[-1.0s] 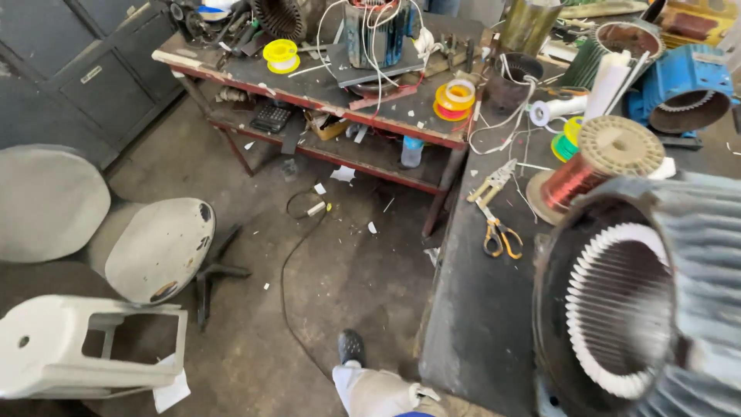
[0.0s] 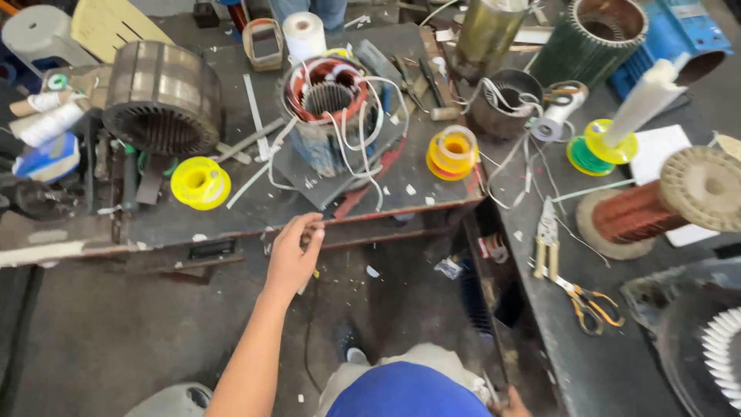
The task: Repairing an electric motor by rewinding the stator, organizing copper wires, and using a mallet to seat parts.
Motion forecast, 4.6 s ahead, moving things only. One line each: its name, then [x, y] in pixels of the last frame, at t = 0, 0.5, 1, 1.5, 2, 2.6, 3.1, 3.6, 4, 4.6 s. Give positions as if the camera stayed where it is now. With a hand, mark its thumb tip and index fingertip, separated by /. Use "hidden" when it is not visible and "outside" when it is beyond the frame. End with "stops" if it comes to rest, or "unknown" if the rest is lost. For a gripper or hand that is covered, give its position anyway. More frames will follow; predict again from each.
flat pale tapered stick tool: [493, 394] [460, 159] [471, 70] [439, 18] outside outside outside [373, 6] [372, 11] outside
white lead wire with red tip: [361, 156] [361, 156] hidden hidden hidden hidden hidden hidden hidden [358, 171]
left hand: [319, 231]/[321, 217] [326, 110]/[321, 100] [366, 127]/[360, 123] [366, 117]/[362, 107] [371, 127]/[366, 93] [365, 120]/[365, 91] [361, 113]/[363, 97] [366, 104]/[362, 98] [368, 134]/[361, 113] [348, 161]/[345, 164]
right hand: [486, 401]/[494, 387] [477, 149]/[448, 149] [473, 58]/[440, 62] [410, 35]/[395, 44] [352, 12]/[363, 29] [352, 18]/[366, 35] [352, 11]/[366, 30] [345, 32]/[366, 51] [352, 35]/[362, 51] [400, 6]/[398, 25]

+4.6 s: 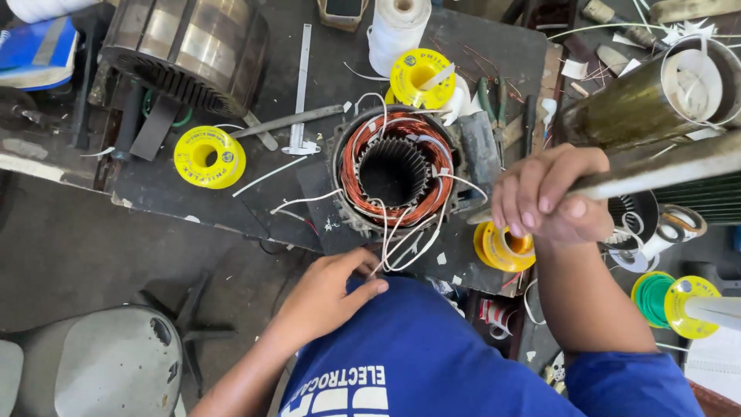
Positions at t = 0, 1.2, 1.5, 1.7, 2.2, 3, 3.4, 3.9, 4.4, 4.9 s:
flat pale tapered stick tool: [614, 183] [469, 290] [516, 241] [496, 237] [561, 233] [620, 144] [545, 143] [508, 179] [494, 187] [481, 217]
white lead wire with red tip: [391, 249] [375, 233] [319, 175] [252, 155] [322, 193] [307, 194] [304, 209] [298, 209] hidden hidden
white lead wire with red tip: [426, 243] [452, 240] [484, 211] [480, 210] [492, 217] [475, 209] [475, 209] [475, 209] hidden hidden
left hand: [383, 283]/[377, 272] [388, 268]/[371, 229] [308, 175]/[318, 167] [300, 181]/[319, 163] [362, 247]/[412, 236] [377, 247]/[410, 244] [381, 238]/[399, 229] [386, 231]/[399, 229] [367, 232]/[381, 228] [362, 212]/[382, 180]
right hand: [565, 207]/[542, 213] [452, 294]/[446, 283] [494, 245]/[493, 239] [485, 244]/[491, 232] [508, 239]/[509, 227] [523, 179]/[515, 178] [468, 176]/[481, 182] [434, 197]/[458, 208] [444, 204]/[428, 209] [423, 215]/[414, 223]

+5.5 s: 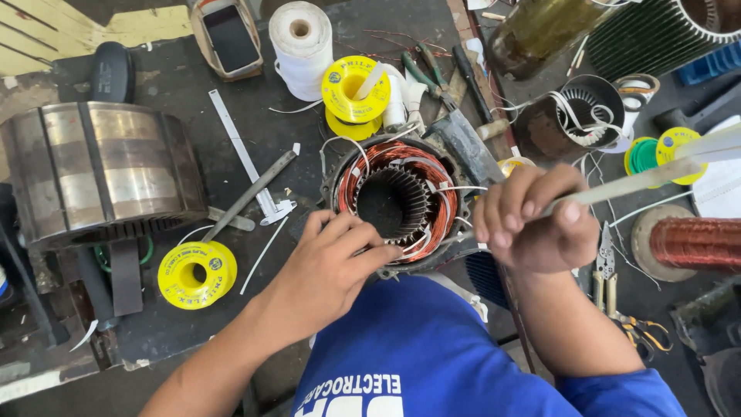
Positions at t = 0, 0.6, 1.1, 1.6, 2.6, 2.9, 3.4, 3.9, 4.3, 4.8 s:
flat pale tapered stick tool: [608, 191] [476, 150] [489, 153] [493, 154] [506, 190] [481, 198] [486, 156] [458, 200] [452, 260] [491, 176]
left hand: [374, 258]/[394, 253] [387, 274]/[400, 277] [375, 264]/[383, 262] [378, 264]/[388, 269] [375, 260]/[390, 265] [379, 256]/[388, 258] [372, 264]/[396, 261] [366, 267]/[384, 271] [375, 266]/[376, 263] [361, 256]/[372, 247]
right hand: [561, 210]/[532, 217] [439, 178]/[435, 191] [446, 191]/[440, 200] [450, 191]/[442, 203] [449, 221]/[439, 232] [431, 234]/[427, 238] [447, 190]/[445, 201] [408, 230]/[409, 239] [398, 289]/[412, 287] [455, 201]/[447, 213]

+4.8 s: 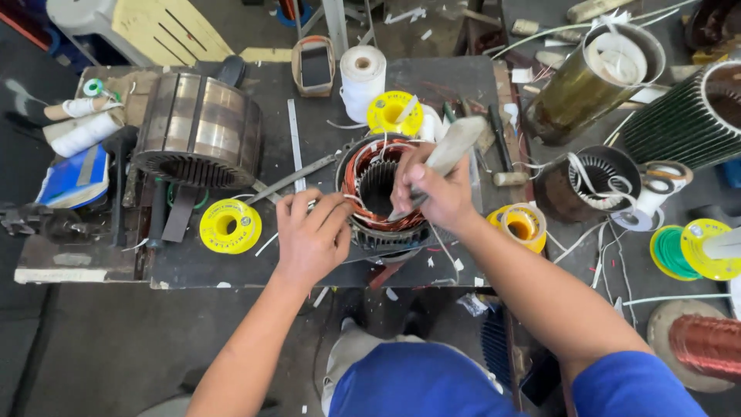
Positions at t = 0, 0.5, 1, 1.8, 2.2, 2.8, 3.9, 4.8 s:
flat pale tapered stick tool: [445, 159] [395, 184] [388, 180] [408, 161] [355, 191] [480, 140] [415, 201] [371, 247]
left hand: [341, 212]/[351, 207] [337, 215]/[345, 209] [335, 215]/[340, 209] [340, 222]/[321, 191] [338, 233]/[324, 187] [346, 243]/[326, 203] [359, 244]/[326, 200] [358, 238]/[326, 209]
right hand: [411, 169]/[408, 184] [362, 185]/[361, 198] [364, 173]/[363, 188] [376, 164]/[371, 178] [322, 174]/[332, 193] [445, 167]/[434, 179] [375, 207]/[376, 217] [336, 229]/[344, 241]

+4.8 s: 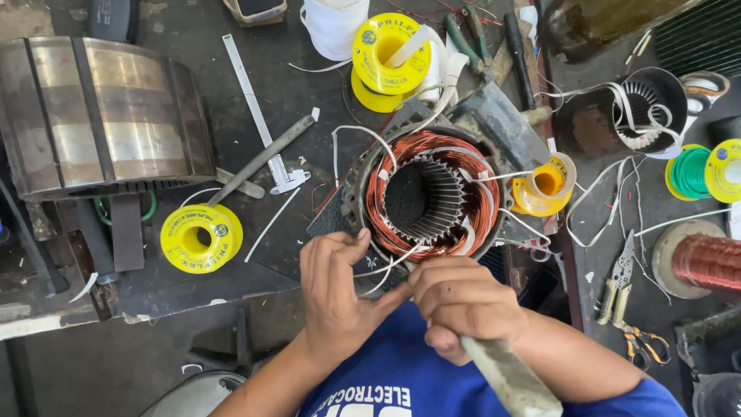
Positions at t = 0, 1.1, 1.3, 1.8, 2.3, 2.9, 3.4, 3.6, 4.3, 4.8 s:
flat pale tapered stick tool: [500, 368] [575, 315] [697, 224] [523, 149] hidden hidden [530, 148] stops
white lead wire with red tip: [376, 270] [376, 270] [376, 270] [389, 277] [359, 273] [359, 273] [359, 273] [359, 273] [364, 269] [456, 305]
white lead wire with red tip: [527, 227] [527, 227] [527, 227] [527, 227] [527, 227] [527, 227] [527, 227] [527, 227] [542, 267] [552, 280]
left hand: [417, 278]/[365, 245] [420, 292]/[365, 237] [403, 296]/[366, 235] [373, 278]/[368, 255] [367, 273]/[387, 240] [403, 173]/[411, 142] [406, 178]/[408, 143] [404, 175]/[404, 145] [373, 296]/[366, 275] [450, 335]/[435, 307]
right hand: [436, 338]/[429, 324] [570, 365]/[520, 322] outside [534, 174]/[545, 147] [565, 178]/[564, 157] [444, 159]/[433, 131] [437, 160]/[427, 131] [436, 161]/[427, 133] [531, 241]/[520, 223] [530, 267]/[522, 248]

